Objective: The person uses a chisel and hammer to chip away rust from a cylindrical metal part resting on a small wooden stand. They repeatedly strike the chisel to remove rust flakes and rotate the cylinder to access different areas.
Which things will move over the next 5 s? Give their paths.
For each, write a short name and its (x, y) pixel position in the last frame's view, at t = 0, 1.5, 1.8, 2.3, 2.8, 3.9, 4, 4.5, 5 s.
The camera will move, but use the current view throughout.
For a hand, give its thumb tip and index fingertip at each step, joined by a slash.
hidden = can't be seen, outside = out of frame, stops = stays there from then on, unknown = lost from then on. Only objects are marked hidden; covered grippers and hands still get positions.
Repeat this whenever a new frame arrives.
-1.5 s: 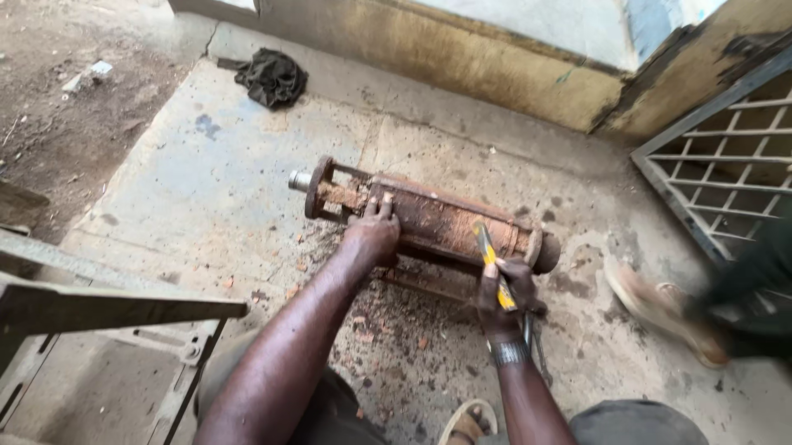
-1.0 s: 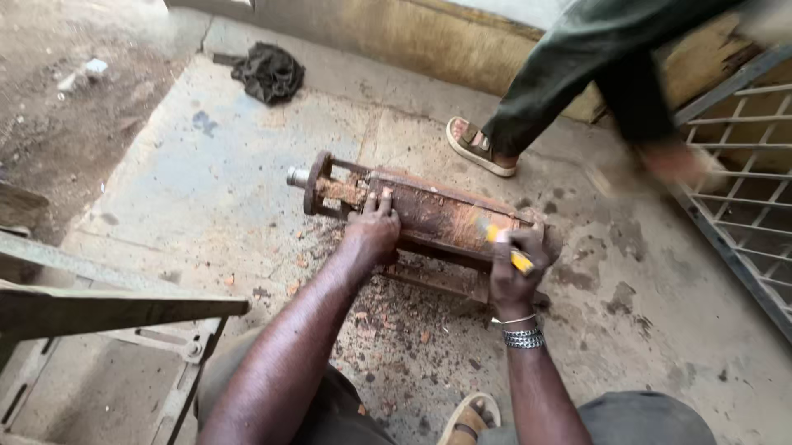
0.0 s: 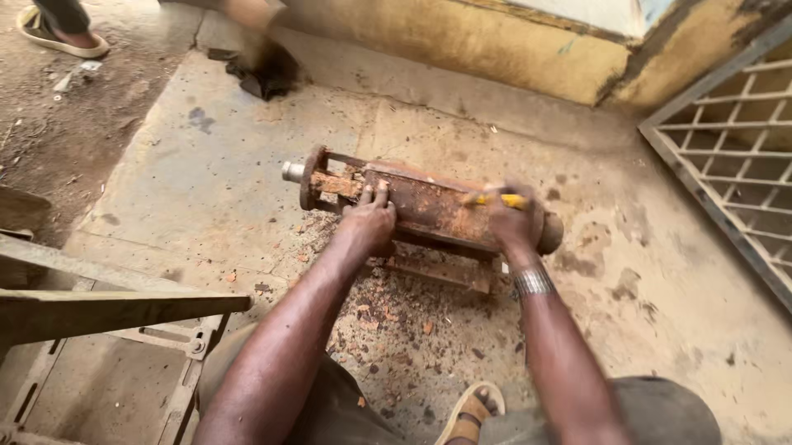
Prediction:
yellow-handled chisel: (497, 200) (506, 193) (506, 173) (507, 178) (513, 163) (489, 186) (508, 179) (502, 190) (513, 202)
left hand: (392, 237)/(382, 211) (387, 228)/(394, 202) (375, 219)/(386, 206) (378, 218)/(390, 204) (379, 235)/(388, 207) (381, 234)/(391, 205) (381, 240)/(387, 210) (383, 235)/(388, 211) (384, 228)/(390, 204)
right hand: (519, 178)/(517, 181) (495, 194)/(503, 198) (502, 176)/(519, 160) (503, 176)/(520, 157) (501, 165)/(519, 143) (489, 191)/(500, 162) (496, 185)/(518, 161) (499, 195)/(512, 170) (506, 194)/(521, 185)

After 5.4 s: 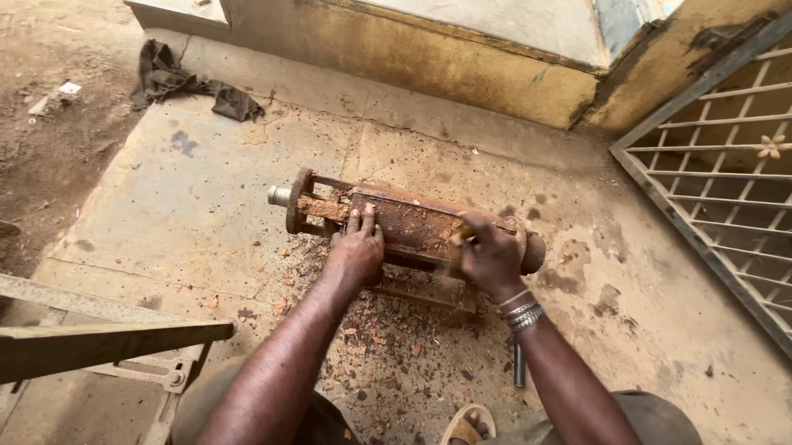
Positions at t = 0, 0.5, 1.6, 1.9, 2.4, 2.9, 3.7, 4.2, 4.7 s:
yellow-handled chisel: (463, 237) (464, 231) (444, 266) (432, 306) (429, 308) (439, 281) (437, 302) (451, 263) (498, 250)
left hand: (370, 252)/(378, 224) (373, 253)/(378, 226) (373, 249)/(371, 236) (362, 249)/(373, 223) (356, 266)/(358, 235) (363, 265)/(361, 238) (359, 268)/(360, 236) (365, 283)/(359, 236) (376, 271)/(363, 231)
right hand: (459, 236)/(466, 216) (463, 230)/(480, 209) (436, 264)/(448, 277) (423, 319)/(428, 329) (412, 317)/(417, 315) (421, 307)/(426, 304) (429, 309)/(439, 315) (445, 269)/(450, 265) (484, 248)/(496, 241)

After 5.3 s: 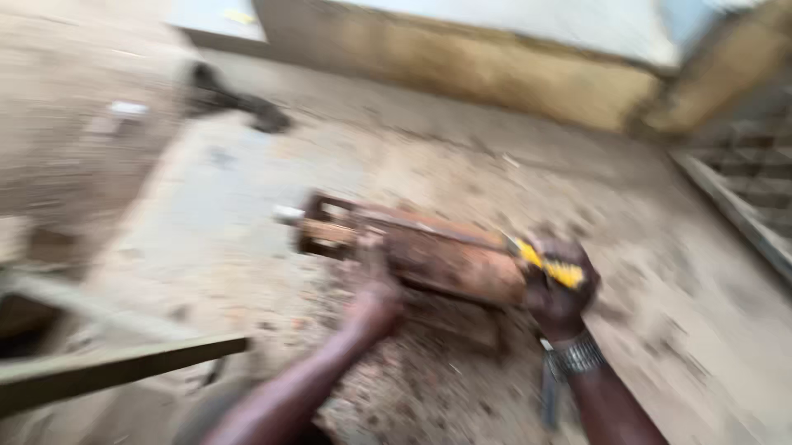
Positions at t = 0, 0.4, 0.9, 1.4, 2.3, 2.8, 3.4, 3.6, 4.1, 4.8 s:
yellow-handled chisel: (542, 262) (525, 240) (536, 253) (496, 250) (490, 243) (527, 262) (521, 264) (511, 263) (521, 272) (493, 254)
left hand: (394, 299)/(386, 283) (398, 285)/(388, 260) (396, 286)/(388, 261) (382, 292)/(384, 280) (382, 288)/(364, 263) (396, 284)/(377, 260) (399, 282)/(373, 276) (405, 283)/(378, 273) (409, 285)/(381, 267) (407, 289)/(378, 274)
right hand: (524, 254)/(538, 247) (528, 242)/(538, 234) (508, 237)/(515, 231) (486, 251)/(492, 244) (476, 243)/(482, 237) (490, 243)/(495, 235) (484, 255)/(490, 245) (492, 259)/(499, 247) (489, 255)/(494, 243) (487, 253)/(489, 243)

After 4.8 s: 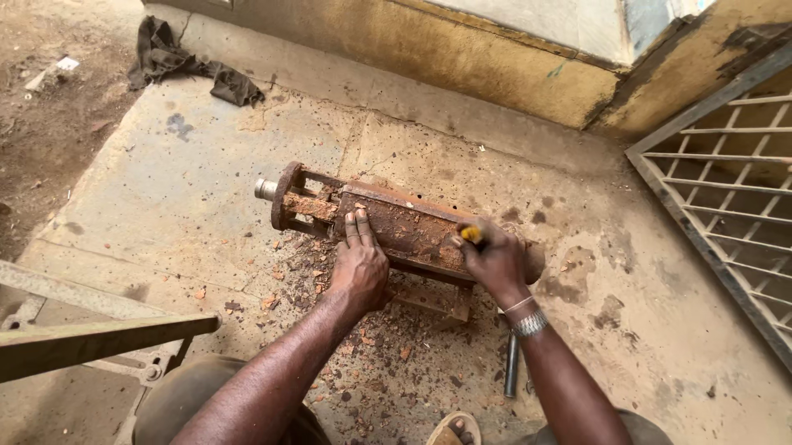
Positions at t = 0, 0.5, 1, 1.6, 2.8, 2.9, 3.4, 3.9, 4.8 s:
yellow-handled chisel: (469, 235) (460, 272) (429, 285) (400, 234) (397, 225) (411, 218) (429, 215) (447, 223) (460, 207)
left hand: (383, 269)/(354, 255) (469, 298)/(471, 281) (444, 287)/(433, 271) (413, 229)/(415, 229) (421, 211)/(423, 209) (421, 209)/(424, 212) (435, 205)/(436, 207) (448, 215)/(458, 210) (466, 211)/(476, 208)
right hand: (463, 234)/(465, 224) (464, 294)/(461, 277) (499, 284)/(531, 234) (462, 278)/(504, 233) (457, 275)/(503, 230) (456, 275)/(501, 230) (452, 273)/(497, 230) stops

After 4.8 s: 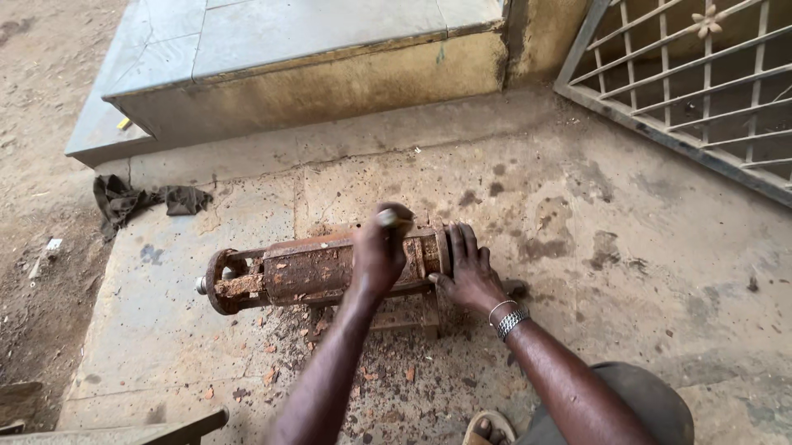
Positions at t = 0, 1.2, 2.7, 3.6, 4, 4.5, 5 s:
yellow-handled chisel: (395, 220) (424, 208) (385, 224) (402, 226) (396, 214) (361, 217) (369, 205)
left hand: (402, 221)/(409, 214) (422, 213)/(432, 209) (387, 224)/(393, 223) (397, 222)/(409, 222) (409, 223)/(415, 220) (375, 214)/(384, 218) (384, 215)/(389, 212)

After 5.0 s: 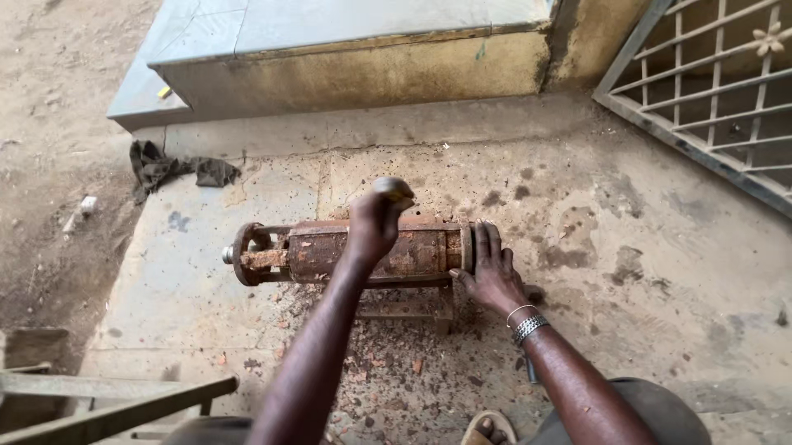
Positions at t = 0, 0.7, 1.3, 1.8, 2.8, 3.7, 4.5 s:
yellow-handled chisel: (395, 195) (381, 200) (376, 205) (387, 216) (390, 204) (392, 213) (387, 219)
left hand: (409, 206)/(414, 203) (392, 208)/(401, 211) (394, 211)/(402, 213) (395, 225)/(398, 219) (401, 205)/(406, 202) (403, 203)/(408, 202) (401, 219)/(404, 219)

